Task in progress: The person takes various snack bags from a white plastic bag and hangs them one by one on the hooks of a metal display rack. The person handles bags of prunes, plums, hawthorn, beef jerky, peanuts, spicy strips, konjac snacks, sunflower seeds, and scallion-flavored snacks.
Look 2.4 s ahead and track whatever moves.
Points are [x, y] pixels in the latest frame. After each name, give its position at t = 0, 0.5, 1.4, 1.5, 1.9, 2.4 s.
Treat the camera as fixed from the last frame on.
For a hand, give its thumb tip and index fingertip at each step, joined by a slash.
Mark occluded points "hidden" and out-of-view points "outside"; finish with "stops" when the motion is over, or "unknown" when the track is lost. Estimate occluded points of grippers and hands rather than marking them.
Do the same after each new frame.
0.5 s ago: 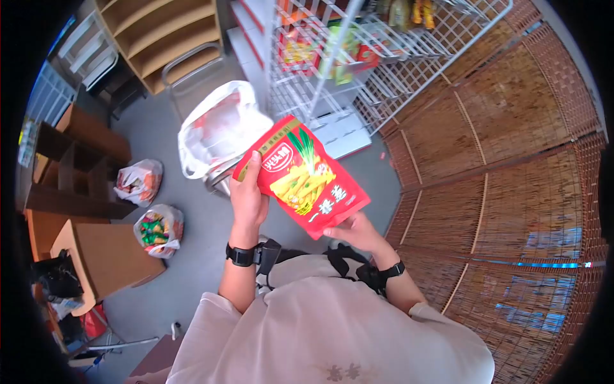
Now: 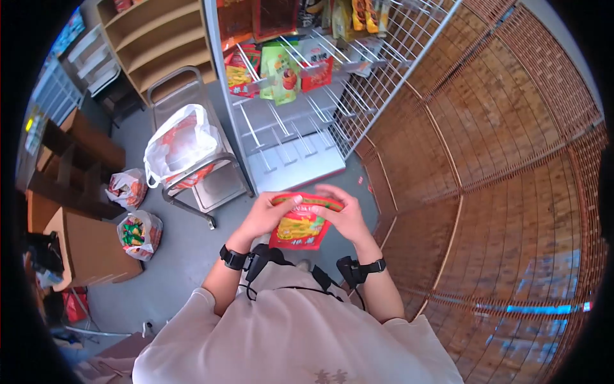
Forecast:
red scallion-flavored snack bag: [302, 222] [281, 135] [261, 99] [256, 90] [247, 78] hidden
left hand: [298, 199]/[303, 201] [260, 119]/[268, 119] [243, 102]/[241, 105] [250, 104]/[243, 108] [204, 236]/[207, 235] [159, 302]/[165, 300]
right hand: [317, 208]/[321, 186] [285, 117]/[285, 119] [258, 82]/[256, 83] [256, 73]/[255, 73] [245, 59]/[248, 53] [194, 179]/[192, 175]

